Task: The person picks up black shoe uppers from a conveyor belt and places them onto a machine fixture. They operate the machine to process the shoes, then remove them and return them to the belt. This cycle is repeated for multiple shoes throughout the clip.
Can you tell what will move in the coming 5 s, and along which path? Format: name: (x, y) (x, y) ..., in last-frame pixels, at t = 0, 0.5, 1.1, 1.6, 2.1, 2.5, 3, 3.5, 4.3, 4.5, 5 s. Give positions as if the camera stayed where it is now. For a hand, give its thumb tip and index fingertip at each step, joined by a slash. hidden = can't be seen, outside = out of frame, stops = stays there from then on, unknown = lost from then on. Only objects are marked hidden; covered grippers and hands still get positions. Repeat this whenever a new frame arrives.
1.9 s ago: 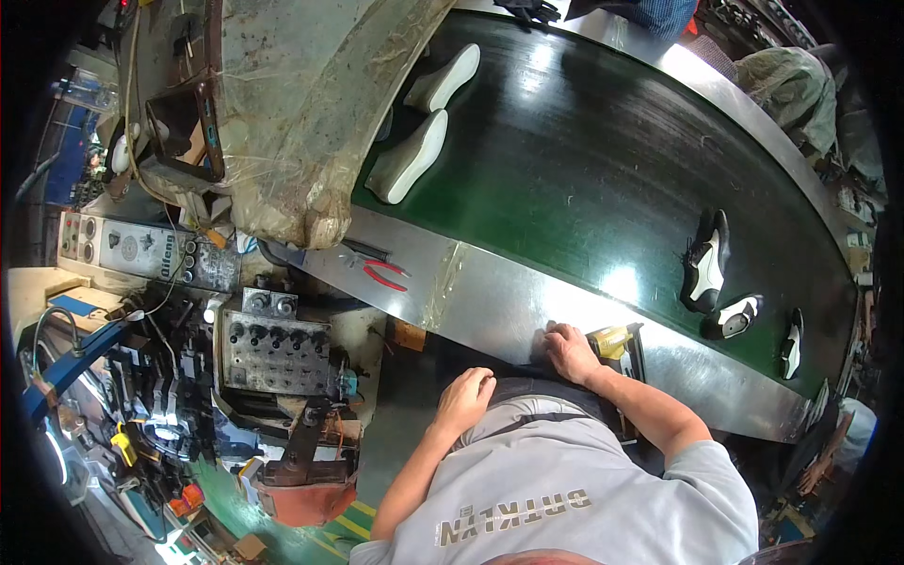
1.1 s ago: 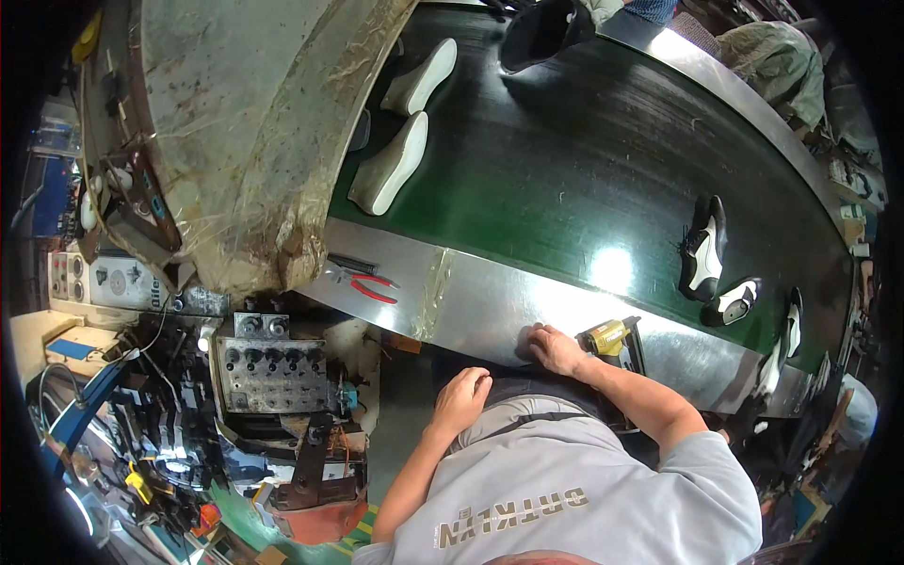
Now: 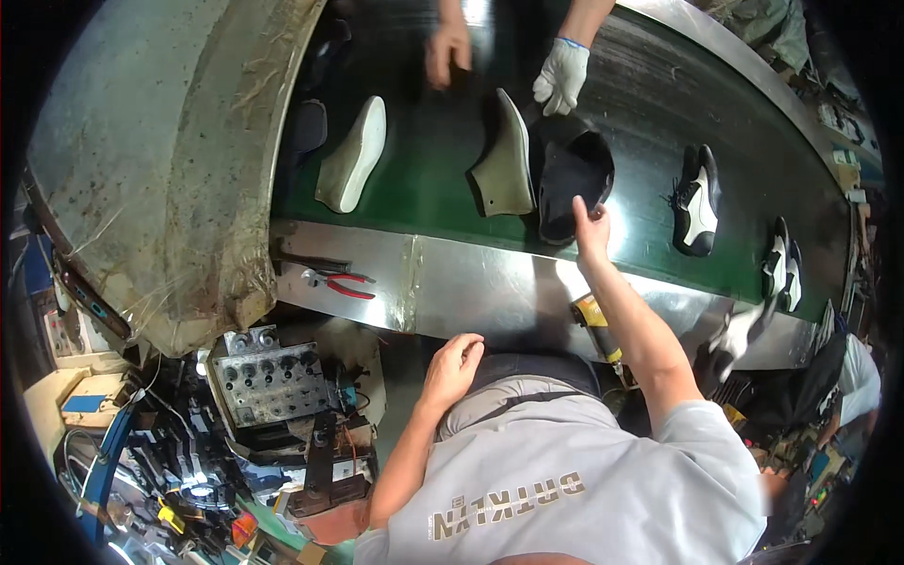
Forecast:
black leather boot upper: (572, 177) (571, 177) (465, 281) (380, 308) (460, 285) (474, 303) (467, 309) (460, 310) (388, 418) (343, 457) (282, 507)
pale green shoe last: (504, 162) (504, 162) (504, 162) (516, 171) (561, 195) (437, 364) (432, 373) (463, 368) (462, 479) (405, 522) (343, 553)
left hand: (481, 346)/(479, 339) (482, 336)/(482, 330) (468, 337)/(461, 325) (415, 353)/(410, 344) (404, 330)/(413, 292) (440, 351)/(433, 313) (428, 353)/(431, 322) (422, 348)/(422, 327) (367, 414)/(382, 400) (312, 472)/(328, 466) (275, 531)/(275, 517)
right hand: (576, 200)/(593, 204) (575, 123)/(575, 130) (450, 260)/(455, 248) (501, 123)/(519, 107) (570, 175)/(555, 172) (550, 209)/(535, 205) (552, 207)/(528, 211) (525, 198)/(512, 196) (338, 327)/(341, 328) (267, 407)/(275, 408) (243, 506)/(259, 504)

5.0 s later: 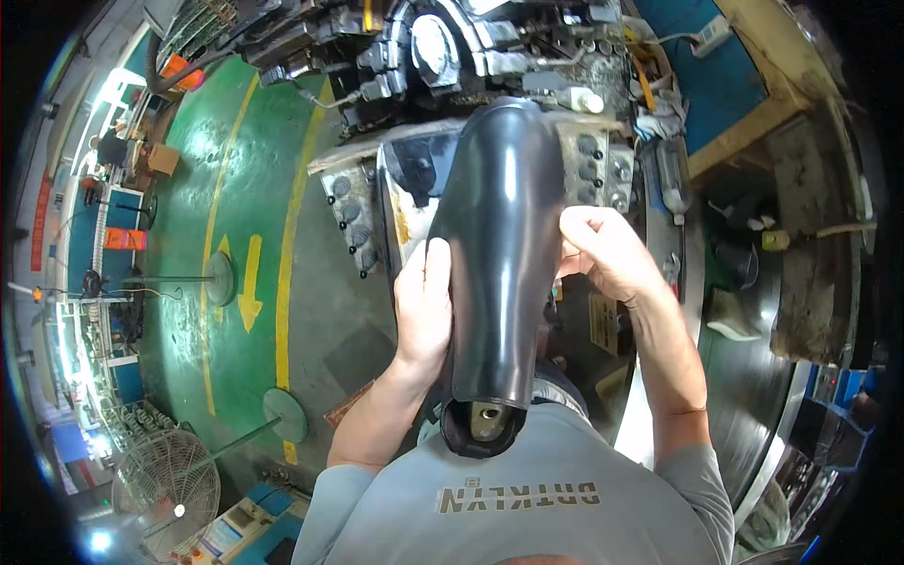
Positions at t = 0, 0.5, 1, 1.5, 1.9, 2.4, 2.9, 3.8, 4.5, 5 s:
black leather boot upper: (497, 261) (406, 91) (402, 68) (406, 78) (397, 83) (350, 25) (340, 17) (415, 116) (414, 158) (422, 105)
pale green shoe last: (487, 420) (425, 191) (427, 150) (428, 159) (424, 161) (372, 117) (364, 101) (441, 159) (439, 160) (448, 157)
left hand: (437, 241)/(469, 242) (396, 113)/(422, 123) (397, 89)/(421, 95) (395, 93)/(426, 99) (399, 101)/(425, 107) (447, 103)/(452, 94) (434, 102)/(458, 105) (404, 143)/(431, 135) (402, 145)/(430, 132) (414, 209)/(434, 223)
right hand: (564, 214)/(545, 239) (501, 92)/(485, 94) (495, 70)/(484, 81) (497, 75)/(482, 82) (504, 87)/(491, 94) (497, 90)/(462, 97) (504, 117)/(470, 122) (492, 120)/(459, 119) (496, 111)/(455, 116) (560, 146)/(538, 166)

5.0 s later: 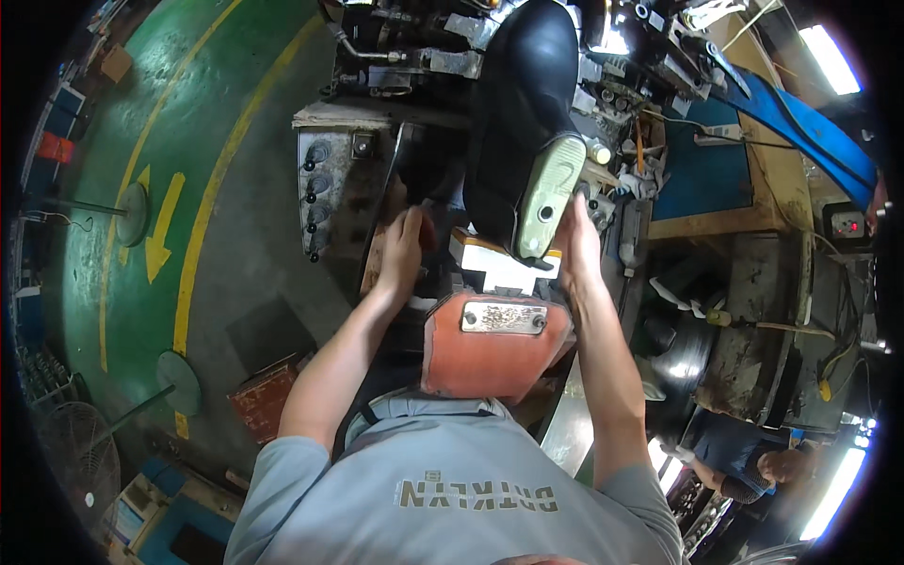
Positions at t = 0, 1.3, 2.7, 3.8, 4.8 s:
black leather boot upper: (523, 120) (564, 169) hidden hidden hidden
pale green shoe last: (549, 198) (530, 193) hidden hidden hidden
black leather boot upper: (679, 296) (679, 296) (580, 404) (613, 451) (610, 463)
pale green shoe last: (645, 373) (645, 373) (635, 388) (610, 447) (587, 499)
left hand: (415, 208)/(429, 229) (529, 402)/(523, 406) (650, 434)/(647, 420) (627, 458)/(628, 443) (617, 445)/(608, 444)
right hand: (581, 194)/(554, 205) (578, 426)/(566, 425) (652, 396)/(646, 412) (640, 470)/(637, 460) (658, 450)/(653, 440)

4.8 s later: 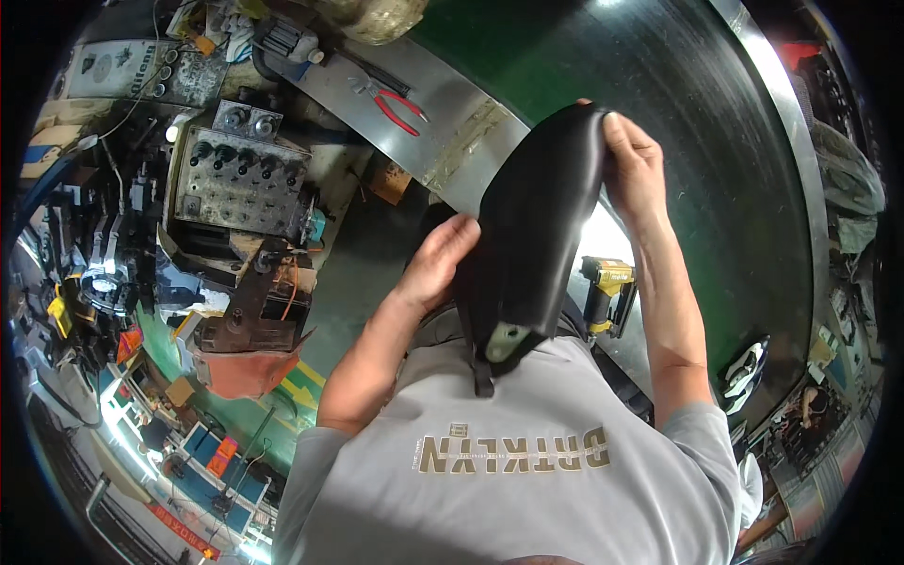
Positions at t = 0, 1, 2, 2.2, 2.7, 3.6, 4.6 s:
black leather boot upper: (530, 233) (180, 337) (123, 295) (119, 297) (119, 298) (120, 300) (114, 307)
pale green shoe last: (506, 340) (245, 431) (168, 303) (164, 302) (162, 297) (165, 301) (160, 319)
left hand: (474, 217)/(491, 214) (172, 348)/(180, 342) (121, 309)/(128, 294) (117, 312)/(122, 294) (122, 304)/(126, 284) (132, 303)/(140, 297) (123, 335)/(124, 313)
right hand: (609, 118)/(584, 111) (117, 274)/(127, 279) (117, 264)/(122, 267) (114, 263)/(119, 262) (111, 263)/(115, 268) (122, 251)/(127, 258) (133, 282)/(141, 285)

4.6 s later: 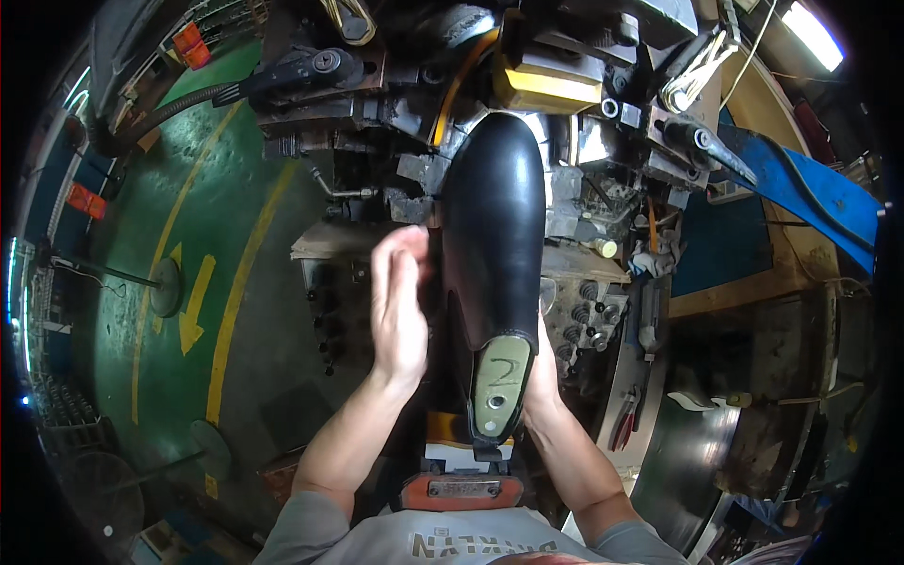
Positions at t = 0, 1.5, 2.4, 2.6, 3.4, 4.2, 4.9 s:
black leather boot upper: hidden hidden (410, 369) (377, 402) (510, 511) (640, 558) (640, 558)
pale green shoe last: hidden hidden (425, 371) (389, 391) (473, 486) (637, 561) hidden
black leather boot upper: (493, 254) (469, 350) (483, 335) stops
pale green shoe last: (499, 386) (501, 386) (487, 367) stops
left hand: (403, 251)/(428, 232) (426, 322)/(438, 328) (414, 387)/(408, 368) (365, 401)/(363, 386) (502, 480)/(505, 474) (593, 493)/(595, 482) (479, 354)/(428, 297)
right hand: (531, 300)/(494, 288) (546, 303)/(520, 315) (556, 425)/(541, 417) (550, 430)/(539, 423) (567, 506)/(553, 502) (619, 554)/(616, 551) (580, 499)/(573, 495)

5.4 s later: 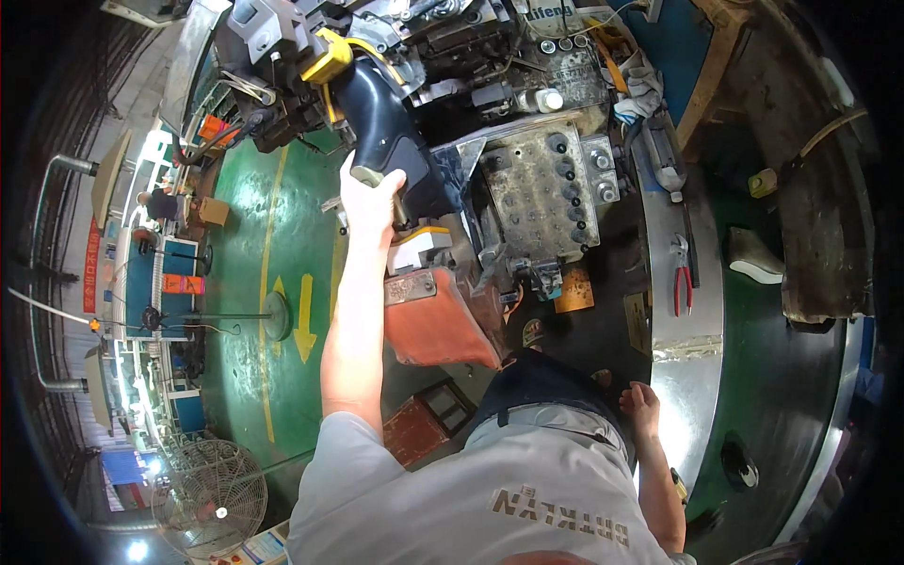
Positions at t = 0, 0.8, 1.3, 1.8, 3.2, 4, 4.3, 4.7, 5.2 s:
black leather boot upper: (388, 134) (641, 337) (746, 400) (759, 468) stops
pale green shoe last: (370, 175) (585, 337) (765, 370) hidden hidden hidden hidden hidden hidden
black leather boot upper: (813, 308) (813, 308) (813, 308) (813, 308) (726, 358) (714, 368) (671, 377) (709, 398) (679, 412)
pale green shoe last: hidden hidden hidden (809, 269) (809, 269) (790, 360) (752, 409) (783, 440) hidden
left hand: (403, 175)/(363, 149) (600, 357)/(609, 319) (650, 384)/(655, 381) (687, 403)/(685, 402) (770, 340)/(768, 346) (719, 367)/(709, 353) (697, 386)/(693, 375) (731, 396)/(743, 393) (721, 438)/(733, 415)
right hand: (636, 385)/(631, 383) (648, 378)/(660, 331) (759, 409)/(744, 395) (724, 431)/(719, 426) (767, 375)/(772, 366) (770, 373)/(769, 372) (767, 382)/(773, 384) (788, 436)/(788, 431) (763, 446)/(764, 436)

